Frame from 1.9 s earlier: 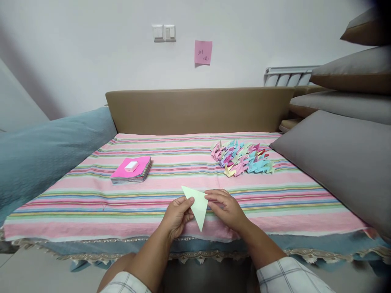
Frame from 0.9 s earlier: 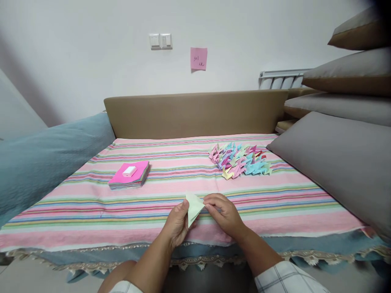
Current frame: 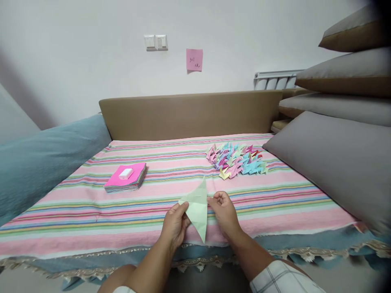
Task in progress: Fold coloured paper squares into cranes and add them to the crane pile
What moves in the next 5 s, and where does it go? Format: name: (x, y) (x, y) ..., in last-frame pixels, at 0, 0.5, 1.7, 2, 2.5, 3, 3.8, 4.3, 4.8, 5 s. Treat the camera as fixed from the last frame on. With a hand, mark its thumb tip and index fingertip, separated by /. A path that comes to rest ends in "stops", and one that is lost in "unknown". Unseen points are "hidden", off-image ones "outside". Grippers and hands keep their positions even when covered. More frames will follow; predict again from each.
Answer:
light green origami paper: (197, 208) (195, 207) (199, 188) (199, 199) (191, 204) (197, 209) (200, 207) (198, 208) stops
left hand: (191, 202)/(192, 200) (192, 206)/(189, 207) (181, 200)/(178, 194) (180, 198)/(176, 204) (180, 200)/(177, 209) (189, 217)/(188, 211) (194, 217)/(196, 213) (184, 217)/(191, 203) (186, 222)/(191, 200) (192, 217)/(191, 200)
right hand: (208, 197)/(213, 199) (196, 214)/(195, 201) (219, 192)/(217, 193) (218, 188)/(216, 187) (196, 212)/(193, 206) (197, 209)/(194, 200) (204, 205)/(201, 207) (200, 210)/(195, 209) (197, 212)/(197, 210) (197, 212)/(197, 211)

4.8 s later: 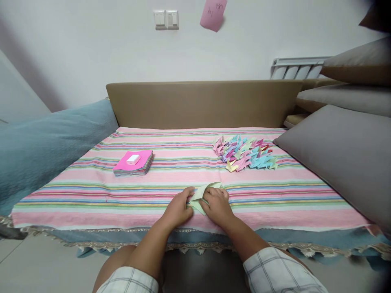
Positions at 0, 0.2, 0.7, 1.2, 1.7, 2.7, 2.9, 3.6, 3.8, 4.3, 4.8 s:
light green origami paper: (200, 195) (201, 195) (205, 196) (202, 197) (203, 199) (203, 202) (203, 203) (204, 203) (205, 203) (205, 197) (205, 196)
left hand: (190, 208)/(196, 188) (195, 204)/(195, 189) (194, 203)/(194, 187) (194, 199)/(195, 188) (194, 200)/(195, 188) (193, 205)/(202, 193) (196, 207)/(202, 194) (206, 219)/(207, 193) (206, 221)/(207, 194) (201, 210)/(206, 194) (204, 219)/(209, 198)
right hand: (201, 200)/(201, 199) (201, 200)/(201, 199) (214, 188)/(218, 175) (210, 194)/(205, 188) (209, 194)/(203, 190) (209, 200)/(207, 197) (210, 200)/(208, 198) (211, 201)/(207, 197) (210, 200)/(207, 200) (210, 198)/(207, 196) (216, 194)/(209, 190)

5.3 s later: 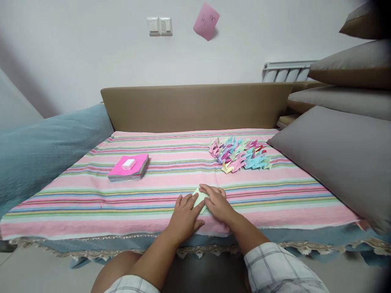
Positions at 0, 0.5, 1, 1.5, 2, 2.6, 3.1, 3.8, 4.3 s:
left hand: (202, 223)/(206, 201) (202, 223)/(206, 202) (196, 206)/(196, 196) (191, 204)/(193, 200) (200, 218)/(197, 198) (187, 203)/(188, 196) (189, 206)/(189, 198) (187, 204)/(189, 202) (187, 206)/(191, 201)
right hand: (207, 199)/(199, 186) (211, 197)/(204, 186) (209, 202)/(204, 195) (207, 203)/(202, 198) (207, 203)/(202, 197) (205, 201)/(201, 197) (207, 204)/(200, 196) (201, 205)/(196, 196) (199, 205)/(196, 197)

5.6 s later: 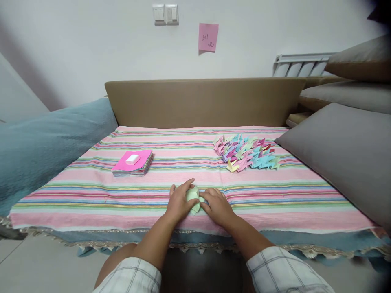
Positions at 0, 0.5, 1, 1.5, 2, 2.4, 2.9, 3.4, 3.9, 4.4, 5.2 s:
left hand: (194, 199)/(194, 180) (194, 200)/(195, 189) (200, 215)/(198, 203) (201, 217)/(200, 204) (197, 206)/(196, 196) (199, 203)/(195, 191) (197, 209)/(193, 204) (194, 205)/(192, 205) (200, 214)/(197, 197) (204, 213)/(202, 197) (197, 204)/(195, 204)
right hand: (201, 203)/(198, 195) (202, 202)/(199, 198) (201, 202)/(198, 199) (202, 202)/(197, 198) (203, 198)/(198, 197) (204, 196)/(201, 188) (203, 200)/(202, 189) (200, 206)/(201, 196) (203, 207)/(199, 199) (203, 210)/(200, 197) (206, 191)/(203, 183)

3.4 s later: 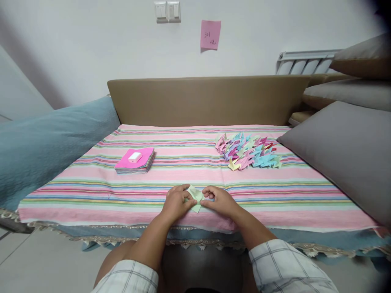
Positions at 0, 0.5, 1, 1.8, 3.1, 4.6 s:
left hand: (195, 202)/(193, 202) (201, 211)/(199, 195) (205, 210)/(203, 195) (199, 201)/(197, 201) (194, 200)/(191, 203) (188, 202)/(184, 203)
right hand: (201, 203)/(202, 194) (204, 204)/(200, 197) (204, 207)/(201, 195) (208, 189)/(205, 181) (204, 197)/(207, 200) (204, 198)/(207, 199)

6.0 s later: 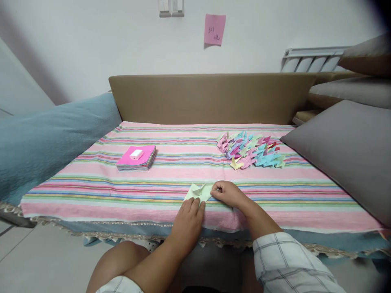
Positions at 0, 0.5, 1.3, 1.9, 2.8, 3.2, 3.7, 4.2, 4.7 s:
right hand: (212, 193)/(213, 195) (210, 193)/(214, 196) (206, 198)/(207, 180) (209, 196)/(208, 183) (207, 199)/(209, 181) (207, 199)/(208, 183) (207, 199)/(208, 183) (209, 197)/(209, 185) (214, 194)/(212, 186)

